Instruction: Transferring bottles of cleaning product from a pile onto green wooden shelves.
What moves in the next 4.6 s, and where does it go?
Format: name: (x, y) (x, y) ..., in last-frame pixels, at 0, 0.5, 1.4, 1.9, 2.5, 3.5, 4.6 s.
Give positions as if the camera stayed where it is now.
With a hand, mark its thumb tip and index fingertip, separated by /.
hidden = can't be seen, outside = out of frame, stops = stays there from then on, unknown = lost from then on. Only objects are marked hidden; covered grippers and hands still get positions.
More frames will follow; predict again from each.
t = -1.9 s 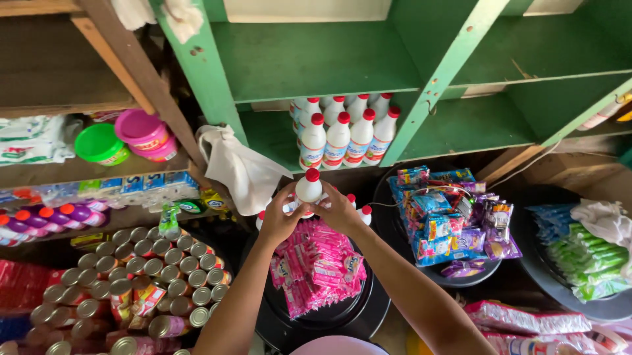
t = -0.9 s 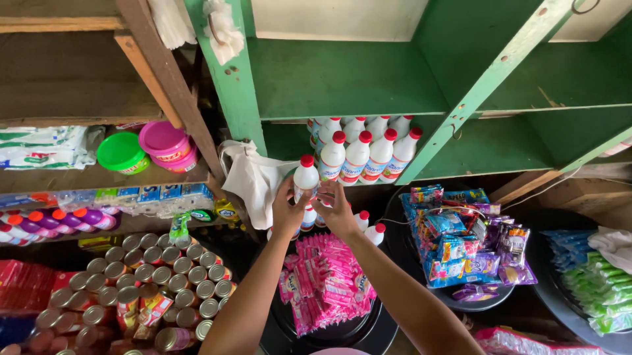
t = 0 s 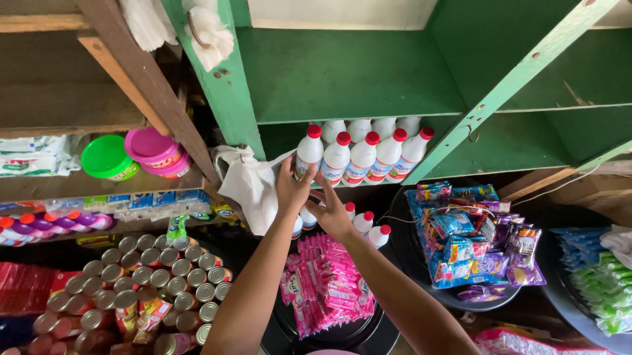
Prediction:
white red-capped bleach bottle: (378, 237) (378, 237) (378, 237) (378, 237) (378, 237) (384, 230) (392, 220)
left hand: (316, 164)/(300, 151) (317, 163)/(302, 145) (353, 245)/(344, 228) (394, 258)/(385, 237) (388, 244)/(366, 225) (390, 239)/(379, 224) (401, 231)/(386, 218)
right hand: (306, 205)/(316, 172) (304, 205)/(314, 169) (363, 246)/(366, 222) (406, 263)/(411, 242) (403, 248)/(406, 230) (393, 239)/(395, 221) (402, 230)/(406, 213)

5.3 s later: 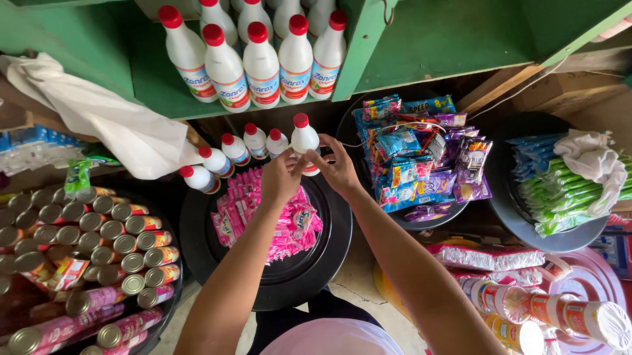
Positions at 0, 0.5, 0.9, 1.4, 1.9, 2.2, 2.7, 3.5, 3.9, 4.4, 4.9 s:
white red-capped bleach bottle: (305, 144) (291, 144) (274, 144) (246, 142) (222, 134) (211, 128) (193, 99) (191, 72) (189, 67) (183, 54) (183, 54)
left hand: (311, 156)/(300, 149) (296, 159)/(288, 156) (278, 160)/(270, 155) (251, 159)/(243, 156) (223, 154)/(217, 148) (213, 146)/(204, 138) (196, 122)/(189, 114) (191, 104)/(185, 100) (186, 101)/(177, 88) (220, 132)/(219, 125) (291, 164)/(288, 158)
right hand: (310, 154)/(318, 136) (297, 156)/(305, 137) (279, 155)/(289, 136) (251, 153)/(262, 133) (227, 147)/(239, 126) (214, 141)/(227, 118) (194, 115)/(207, 86) (194, 106)/(210, 94) (193, 110)/(200, 98) (281, 159)/(280, 150) (316, 170)/(319, 159)

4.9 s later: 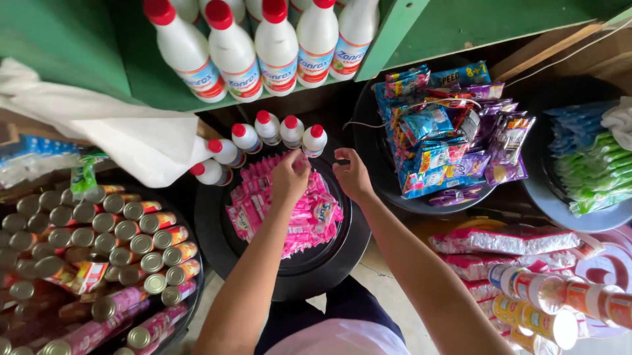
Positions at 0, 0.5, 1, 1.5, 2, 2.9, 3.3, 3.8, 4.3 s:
white red-capped bleach bottle: (314, 141) (315, 140) (322, 146) (333, 165) (267, 175) (185, 112) (193, 87) (196, 79) (196, 73)
left hand: (309, 162)/(305, 153) (316, 150)/(305, 147) (314, 155)/(310, 151) (329, 192)/(320, 159) (277, 206)/(245, 171) (193, 146)/(148, 107) (193, 126)/(157, 81) (195, 109)/(165, 71) (197, 107)/(169, 69)
right hand: (336, 165)/(338, 153) (319, 153)/(324, 121) (318, 158)/(325, 132) (327, 180)/(344, 148) (259, 201)/(281, 155) (214, 156)/(208, 113) (211, 139)/(217, 90) (202, 137)/(219, 85) (202, 137)/(203, 110)

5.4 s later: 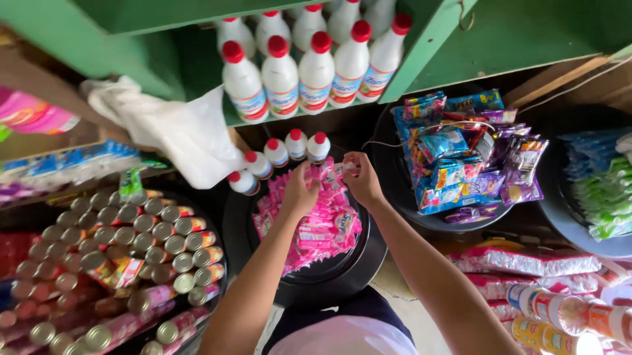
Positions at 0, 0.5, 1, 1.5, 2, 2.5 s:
white red-capped bleach bottle: (318, 148) (318, 148) (317, 139) (319, 145) (320, 164) (268, 174)
left hand: (318, 178)/(312, 161) (324, 155)/(303, 148) (327, 153)/(310, 150) (328, 153)/(313, 149) (327, 178)/(310, 164) (274, 197)/(252, 173)
right hand: (344, 171)/(347, 156) (338, 147)/(337, 127) (329, 146)/(319, 120) (328, 153)/(323, 129) (329, 176)/(329, 146) (280, 192)/(286, 155)

